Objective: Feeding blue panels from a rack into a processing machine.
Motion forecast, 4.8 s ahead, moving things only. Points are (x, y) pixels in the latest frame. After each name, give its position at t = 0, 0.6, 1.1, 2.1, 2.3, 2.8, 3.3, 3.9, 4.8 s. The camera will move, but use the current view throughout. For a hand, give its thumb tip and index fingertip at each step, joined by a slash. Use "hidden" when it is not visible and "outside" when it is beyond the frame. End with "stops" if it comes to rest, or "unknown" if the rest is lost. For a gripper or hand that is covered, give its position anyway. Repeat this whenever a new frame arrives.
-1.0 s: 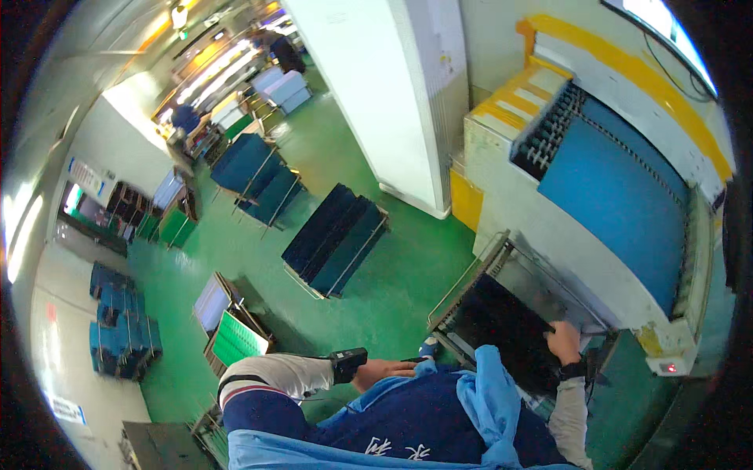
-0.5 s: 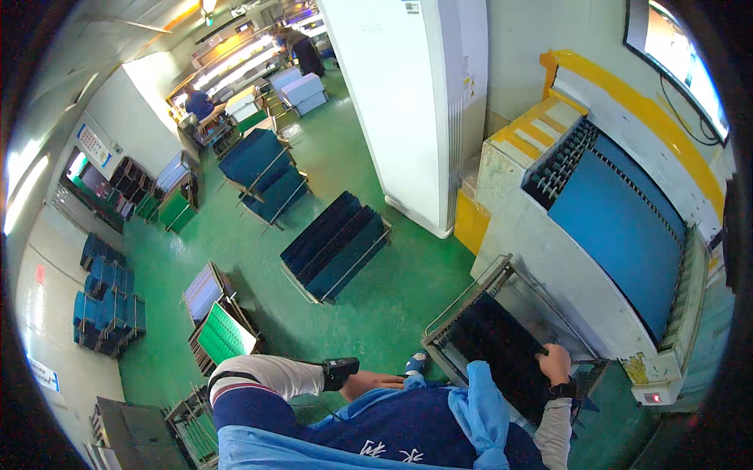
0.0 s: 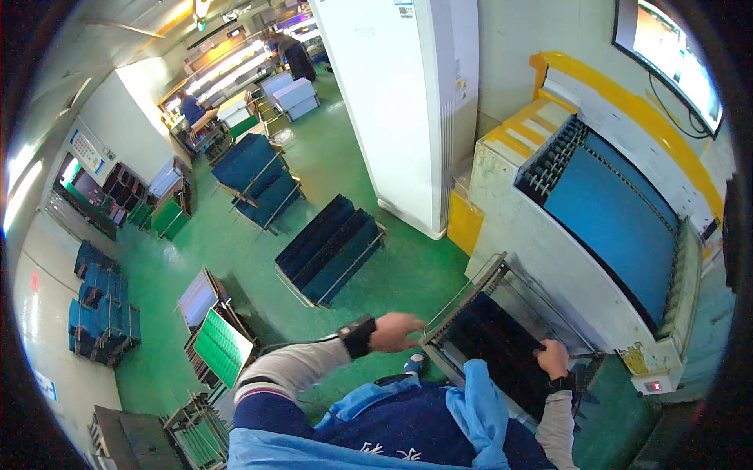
blue panel: (500, 338) (523, 351) (519, 356) (540, 363) (542, 366) (546, 360) (580, 367) (673, 297) (595, 304)
left hand: (416, 350)/(425, 329) (514, 361)/(530, 331) (511, 361)/(527, 331) (488, 341)/(497, 331) (506, 349)/(528, 344) (486, 383)/(522, 357) (497, 376)/(527, 354) (493, 385)/(523, 355) (489, 384)/(523, 359)
right hand: (535, 353)/(542, 346) (532, 355)/(538, 347) (529, 355)/(532, 354) (514, 335)/(517, 338) (520, 328)/(521, 333) (531, 333)/(531, 335) (565, 342)/(568, 341) (655, 362)/(656, 354) (561, 337)/(553, 339)

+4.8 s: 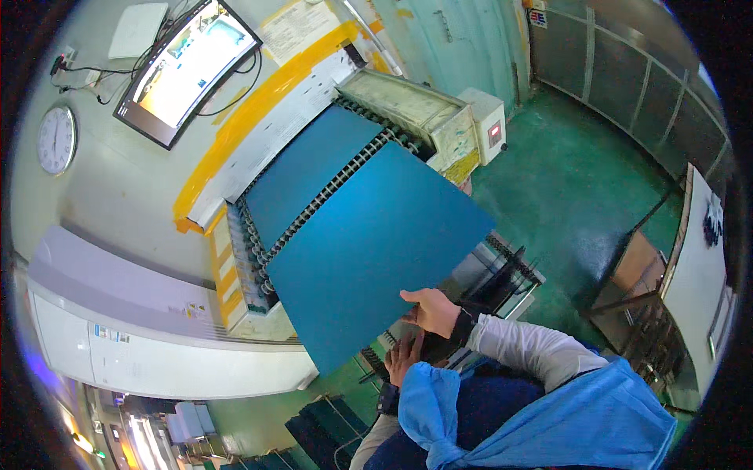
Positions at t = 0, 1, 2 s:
blue panel: (376, 249) (348, 218) (352, 223)
right hand: (402, 292)/(406, 297) (378, 260)/(382, 263) (379, 252)/(383, 255)

